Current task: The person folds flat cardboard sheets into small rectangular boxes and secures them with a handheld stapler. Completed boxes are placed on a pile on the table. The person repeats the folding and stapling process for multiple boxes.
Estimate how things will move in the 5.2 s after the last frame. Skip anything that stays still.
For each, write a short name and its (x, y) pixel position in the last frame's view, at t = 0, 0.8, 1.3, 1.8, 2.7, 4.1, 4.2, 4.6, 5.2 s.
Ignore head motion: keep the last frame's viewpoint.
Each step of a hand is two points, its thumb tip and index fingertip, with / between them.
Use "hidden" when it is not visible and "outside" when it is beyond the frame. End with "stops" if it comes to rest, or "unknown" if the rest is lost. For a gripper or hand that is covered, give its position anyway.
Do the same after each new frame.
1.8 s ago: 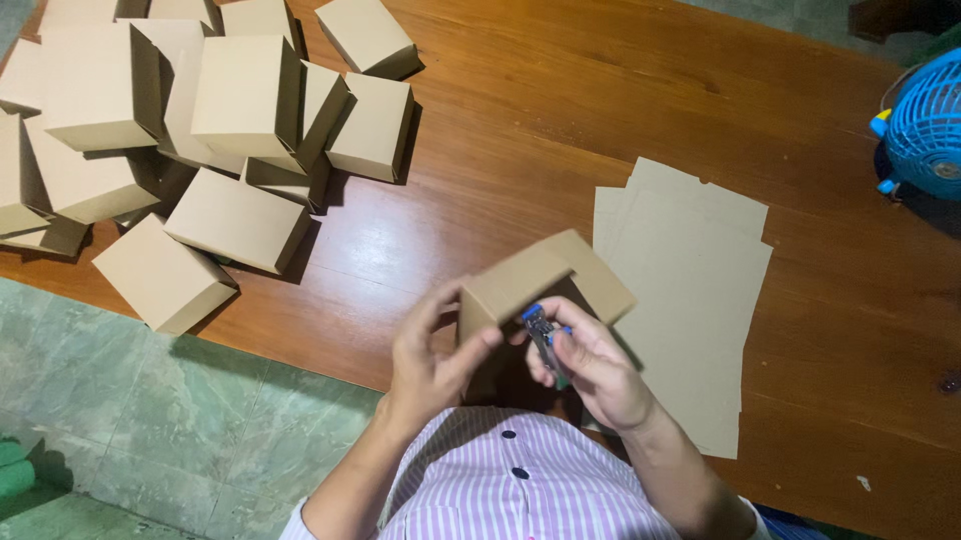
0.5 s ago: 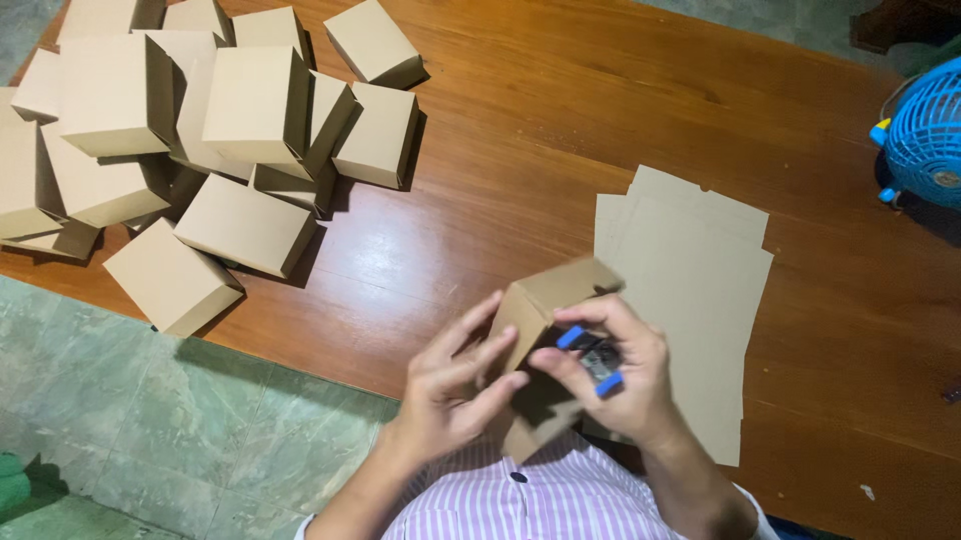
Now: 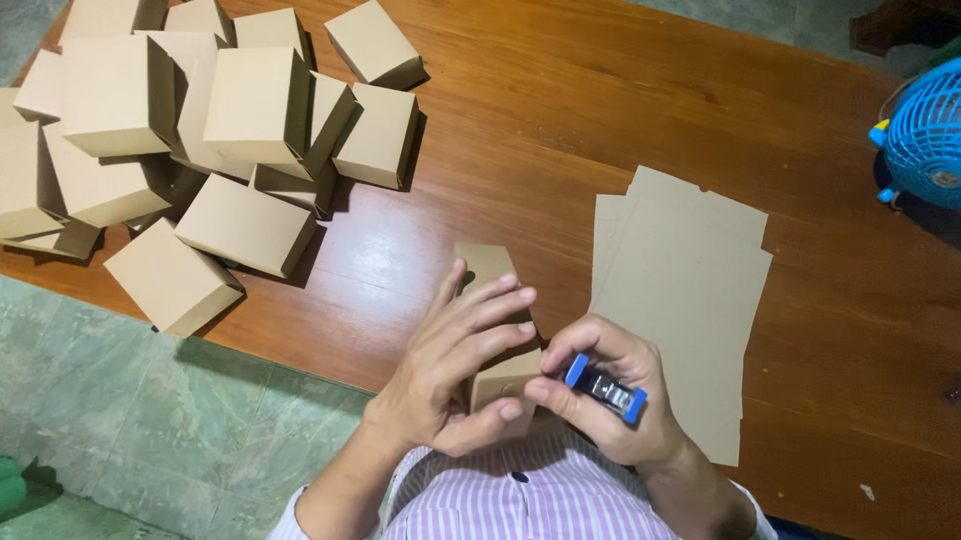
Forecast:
small brown cardboard box: (499, 342) (488, 363) (485, 342) (490, 361) (494, 319) (447, 282) (397, 253) (355, 224) (355, 224)
blue and metal handheld stapler: (605, 390) (557, 395) (526, 405) (583, 401) (564, 304) (573, 332) (576, 334) (552, 338) (568, 357)
left hand: (512, 399)/(517, 330) (492, 401)/(514, 348) (504, 399)/(520, 346) (429, 322)/(434, 255) (457, 310)/(440, 291) (378, 280)/(401, 287) (334, 269)/(360, 277) (388, 297)/(352, 288) (437, 311)/(419, 297)
right hand: (536, 387)/(553, 370) (554, 448)/(535, 383) (518, 451)/(510, 385) (592, 436)/(555, 388) (538, 305)/(550, 295) (555, 296)/(550, 301) (555, 302)/(552, 305) (531, 350)/(550, 320) (558, 354)/(576, 336)

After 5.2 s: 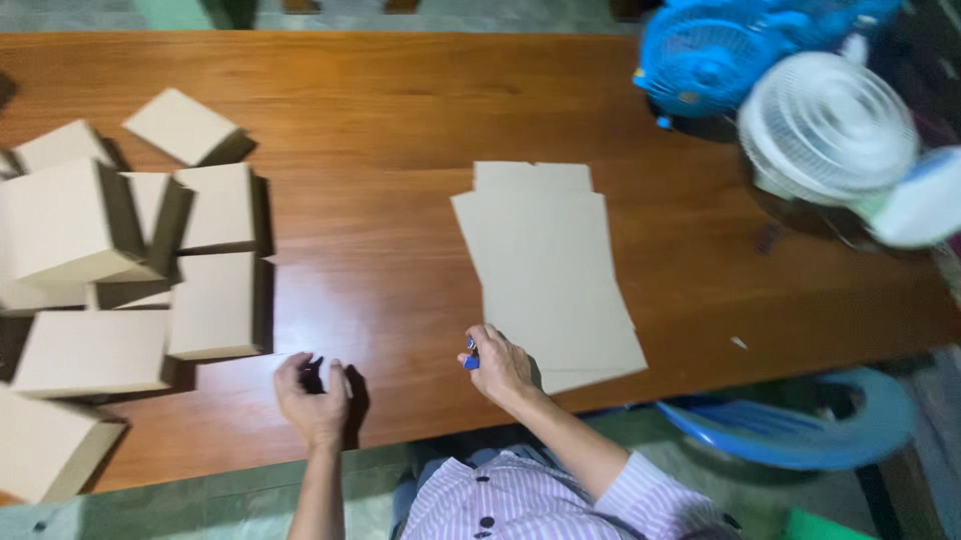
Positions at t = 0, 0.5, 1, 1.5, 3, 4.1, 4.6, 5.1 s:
blue and metal handheld stapler: (471, 354) (648, 339) (678, 323) stops
die-cut brown cardboard sheet: (548, 278) (548, 278) (548, 278) (559, 279) (547, 269) (535, 294) stops
left hand: (333, 362)/(311, 356) (359, 361)/(343, 364) (466, 358)/(454, 328) (553, 378)/(543, 335) (580, 347)/(541, 296) (503, 345)/(488, 334) (502, 340)/(465, 297) (564, 329)/(509, 293)
right hand: (462, 355)/(472, 333) (650, 348)/(660, 313) (594, 361)/(597, 316) (595, 375)/(595, 341) (589, 340)/(588, 312) (588, 328)/(590, 323) (579, 326)/(602, 300) (569, 330)/(606, 290)

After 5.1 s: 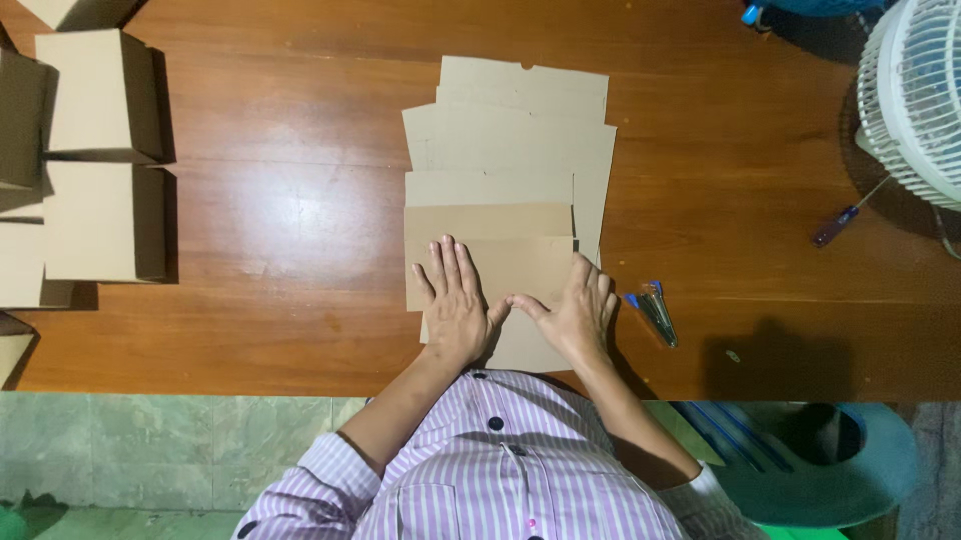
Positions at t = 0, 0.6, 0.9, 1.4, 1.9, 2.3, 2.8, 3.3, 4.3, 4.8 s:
die-cut brown cardboard sheet: (490, 243) (489, 242) (486, 241) (479, 246) (501, 257) (476, 197) (491, 255) (504, 257) (503, 231) (503, 230)
left hand: (513, 295)/(454, 244) (506, 298)/(457, 243) (463, 299)/(412, 251) (476, 319)/(462, 262) (395, 277)/(425, 288) (386, 292)/(339, 244) (397, 348)/(430, 318) (411, 334)/(419, 280) (519, 286)/(453, 235) (471, 279)/(417, 235)
right hand: (518, 299)/(575, 254) (517, 304)/(578, 249) (537, 304)/(578, 247) (543, 290)/(543, 266) (564, 295)/(579, 250) (594, 291)/(584, 270) (569, 365)/(538, 331) (552, 326)/(542, 305) (535, 291)/(570, 254) (537, 299)/(586, 243)

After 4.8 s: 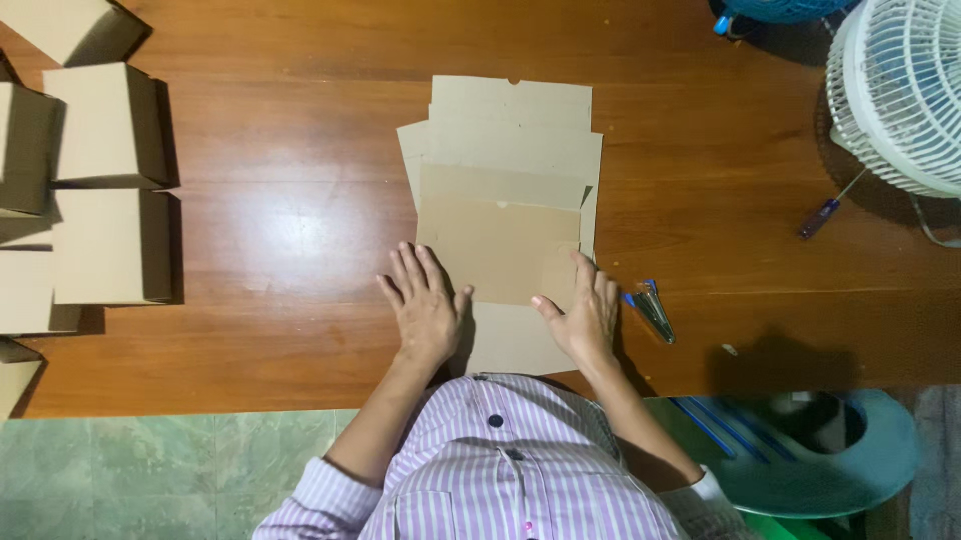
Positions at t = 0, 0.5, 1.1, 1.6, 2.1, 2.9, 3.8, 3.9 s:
die-cut brown cardboard sheet: (500, 240) (497, 254) (486, 187) (500, 228) (502, 223) (502, 224) (532, 363) (529, 401)
left hand: (471, 288)/(418, 247) (472, 286)/(433, 235) (472, 239)/(478, 222) (447, 332)/(462, 320) (456, 316)/(454, 258) (498, 310)/(476, 259) (448, 340)/(451, 307) (425, 367)/(440, 319)
right hand: (535, 306)/(580, 250) (515, 282)/(522, 208) (541, 241)/(533, 237) (528, 325)/(527, 325) (528, 314)/(539, 288) (545, 318)/(557, 283) (599, 331)/(620, 294) (535, 340)/(539, 305)

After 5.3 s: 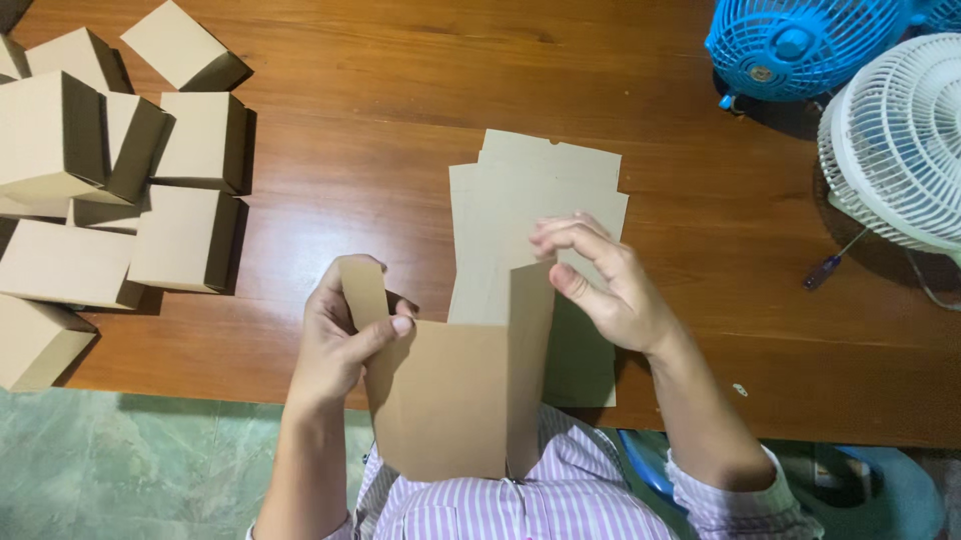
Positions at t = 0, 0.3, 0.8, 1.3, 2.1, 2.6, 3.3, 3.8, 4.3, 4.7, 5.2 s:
die-cut brown cardboard sheet: (466, 382) (493, 378) (524, 383) (479, 360) (500, 365) (510, 378) (506, 384) (511, 342) (547, 369) (507, 326) (497, 330)
left hand: (408, 319)/(380, 269) (431, 307)/(403, 251) (501, 342)/(502, 344) (422, 326)/(417, 320) (493, 330)/(492, 276) (489, 337)/(493, 341) (500, 347)/(503, 341) (478, 303)/(465, 281) (444, 275)/(477, 248) (498, 322)/(470, 283) (482, 340)/(489, 315)
right hand: (549, 267)/(544, 253) (518, 266)/(535, 264) (534, 274)/(557, 247) (532, 265)/(505, 251) (543, 316)/(526, 281) (572, 337)/(587, 288) (567, 345)/(558, 343) (634, 297)/(625, 302) (752, 257)/(735, 276) (618, 294)/(630, 276) (500, 337)/(520, 285)

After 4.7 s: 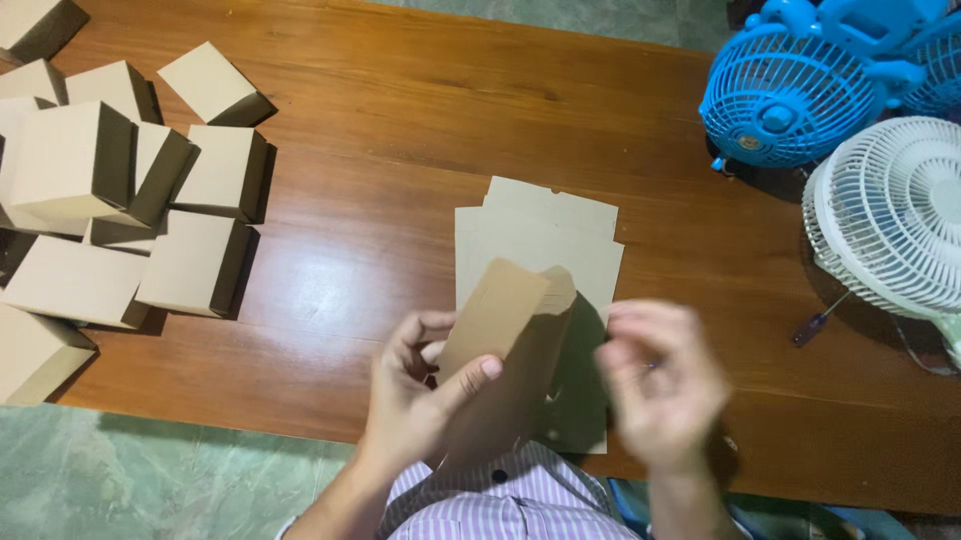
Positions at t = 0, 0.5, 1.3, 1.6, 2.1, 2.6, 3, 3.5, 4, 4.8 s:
die-cut brown cardboard sheet: (503, 368) (492, 373) (518, 367) (510, 382) (576, 276) (445, 403) (470, 419) (469, 427) (460, 435) (446, 447)
left hand: (494, 364)/(470, 324) (478, 381)/(485, 358) (500, 392)/(495, 383) (484, 381)/(479, 358) (456, 361)/(443, 326) (462, 336)/(464, 335) (471, 356)/(471, 356) (466, 355)/(469, 339) (464, 410)/(469, 345) (420, 435)/(406, 446)
right hand: (609, 344)/(621, 328) (495, 380)/(516, 332) (506, 387)/(517, 382) (515, 387)/(520, 372) (683, 277)/(684, 284) (534, 356)/(540, 309) (503, 398)/(512, 345) (502, 410)/(520, 405) (502, 411)/(516, 405) (499, 384)/(508, 348)

